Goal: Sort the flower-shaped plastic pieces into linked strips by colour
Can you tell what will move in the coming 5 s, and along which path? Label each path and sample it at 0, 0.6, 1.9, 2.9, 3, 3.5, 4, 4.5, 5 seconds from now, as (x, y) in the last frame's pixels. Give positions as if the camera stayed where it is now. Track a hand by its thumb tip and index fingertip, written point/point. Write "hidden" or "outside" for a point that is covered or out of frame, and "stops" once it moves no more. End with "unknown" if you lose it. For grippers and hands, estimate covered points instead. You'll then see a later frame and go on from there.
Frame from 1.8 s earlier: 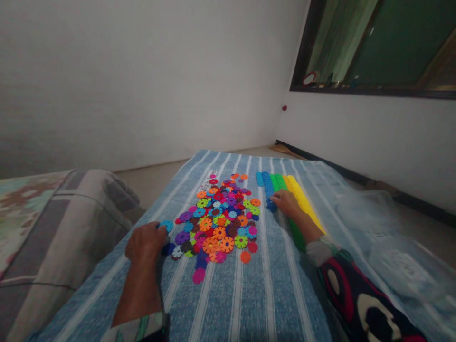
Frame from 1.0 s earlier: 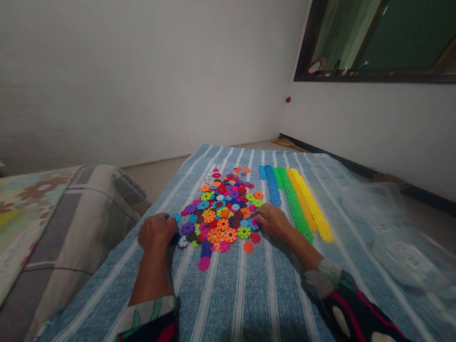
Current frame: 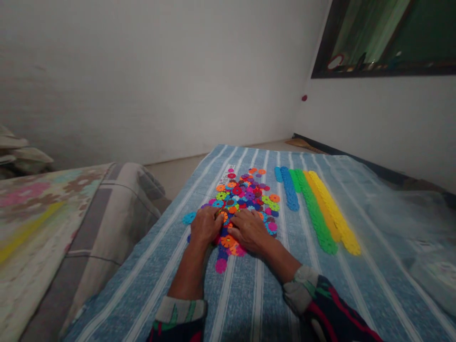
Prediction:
left hand: (221, 215)/(222, 215) (225, 219)/(226, 214) (212, 221)/(218, 219) (207, 225)/(212, 220) (203, 221)/(208, 216) (201, 223)/(204, 224) (203, 241)/(212, 231) (209, 229)/(211, 229) (214, 213)/(214, 219)
right hand: (228, 231)/(232, 228) (237, 216)/(234, 212) (237, 216)/(236, 214) (247, 209)/(247, 210) (251, 207)/(250, 208) (268, 211)/(263, 214) (270, 210)/(265, 211) stops

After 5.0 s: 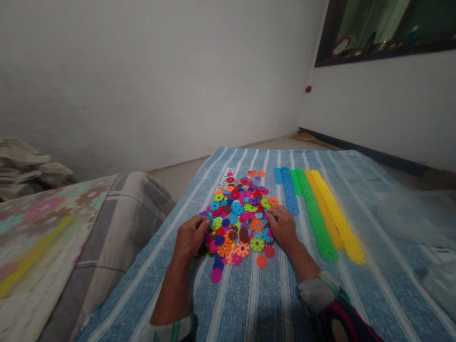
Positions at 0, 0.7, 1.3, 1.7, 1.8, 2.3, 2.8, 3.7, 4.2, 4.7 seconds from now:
blue flower-shaped plastic piece: hidden (245, 227) (258, 217) (258, 216) (258, 216) (256, 218) (244, 226) (245, 226) (262, 204) hidden
blue flower-shaped plastic piece: hidden hidden hidden hidden hidden (213, 222) (241, 227) (244, 226) (262, 204) hidden
left hand: (210, 222)/(210, 227) (244, 228)/(245, 228) (205, 221)/(210, 217) (208, 224)/(210, 217) (207, 225)/(210, 218) (212, 222)/(215, 219) (240, 228)/(240, 226) (245, 231)/(244, 228) (242, 226)/(242, 227) (241, 225)/(242, 233)
right hand: (270, 213)/(265, 214) (247, 230)/(242, 229) (258, 218)/(257, 221) (259, 216)/(259, 219) (259, 217)/(258, 219) (257, 219)/(256, 221) (246, 229)/(241, 227) (246, 228)/(242, 229) (265, 204)/(261, 207) (282, 180)/(278, 180)

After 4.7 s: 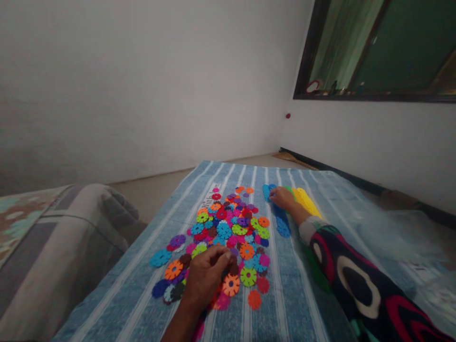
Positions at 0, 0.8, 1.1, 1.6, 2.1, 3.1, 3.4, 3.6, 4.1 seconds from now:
left hand: (233, 254)/(233, 263) (235, 259)/(237, 269) (235, 259)/(236, 270) (236, 259)/(237, 270) (236, 258)/(238, 268) (248, 240)/(240, 231) (244, 256)/(236, 244) (245, 257)/(237, 247) (206, 229)/(209, 227)
right hand: (273, 198)/(269, 198) (271, 198)/(268, 197) (271, 198)/(268, 197) (266, 200)/(265, 200) (257, 242)/(253, 247) (264, 241)/(259, 243) stops

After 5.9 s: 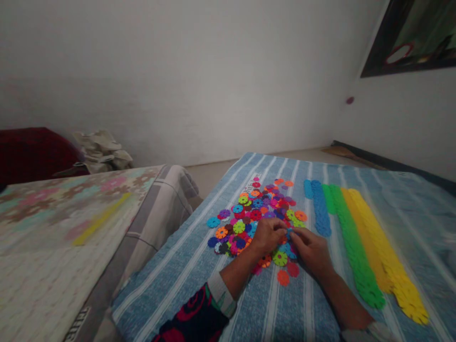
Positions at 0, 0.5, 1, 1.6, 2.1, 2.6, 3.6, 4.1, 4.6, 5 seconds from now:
blue flower-shaped plastic piece: (289, 231) (291, 230) (291, 229) (290, 228) (292, 224) (287, 228) (319, 222) (307, 220) stops
blue flower-shaped plastic piece: hidden hidden hidden hidden (249, 199) (286, 227) hidden hidden hidden hidden
left hand: (285, 233)/(289, 234) (268, 225)/(261, 217) (268, 220)/(262, 214) (246, 205)/(248, 203) (250, 201)/(249, 201) (283, 227)/(282, 228) (268, 219)/(270, 219) (266, 220)/(265, 218) (267, 219)/(273, 217) (264, 210)/(265, 216)
right hand: (292, 234)/(288, 232) (293, 232)/(289, 232) (293, 230)/(289, 231) (293, 228)/(290, 230) (295, 224)/(292, 227) (293, 227)/(288, 230) (321, 218)/(318, 221) (309, 218)/(308, 222) stops

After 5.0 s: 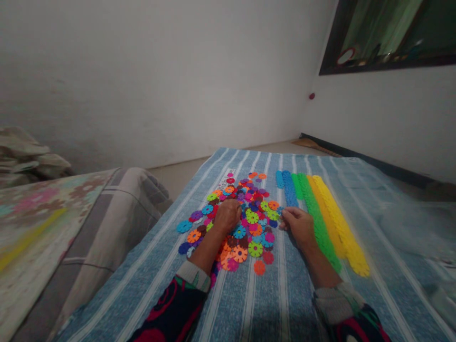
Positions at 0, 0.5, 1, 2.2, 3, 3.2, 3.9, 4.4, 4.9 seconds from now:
blue flower-shaped plastic piece: (280, 211) (269, 220) (270, 224) (269, 222) (269, 221) (266, 221) (264, 225) (283, 181) (279, 181)
blue flower-shaped plastic piece: (242, 207) (265, 220) (269, 224) hidden hidden hidden hidden hidden hidden
blue flower-shaped plastic piece: hidden hidden hidden hidden (243, 207) (258, 219) (264, 225) hidden hidden
left hand: (238, 207)/(240, 214) (260, 219)/(261, 226) (265, 225)/(264, 233) (241, 212)/(246, 211) (242, 208)/(240, 208) (255, 219)/(253, 220) (262, 228)/(261, 227) (245, 218)/(247, 222) (244, 218)/(247, 222)
right hand: (281, 210)/(281, 213) (271, 218)/(269, 221) (271, 221)/(270, 224) (272, 220)/(272, 222) (270, 220)/(271, 222) (269, 220)/(269, 222) (267, 224)/(267, 225) (286, 182)/(284, 181) (283, 185)/(281, 183)

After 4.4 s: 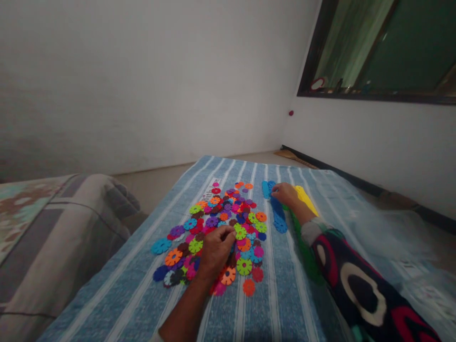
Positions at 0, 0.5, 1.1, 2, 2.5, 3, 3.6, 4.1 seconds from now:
left hand: (234, 234)/(236, 237) (234, 234)/(237, 238) (234, 235)/(237, 239) (235, 236)/(238, 243) (232, 233)/(235, 238) (227, 232)/(229, 231) (221, 243)/(226, 237) (207, 237)/(212, 232)
right hand: (274, 194)/(271, 193) (270, 196)/(268, 195) (276, 195)/(270, 194) (275, 195)/(269, 195) (272, 197)/(267, 198) (268, 242)/(262, 245) (268, 245)/(263, 247) (269, 246)/(264, 249)

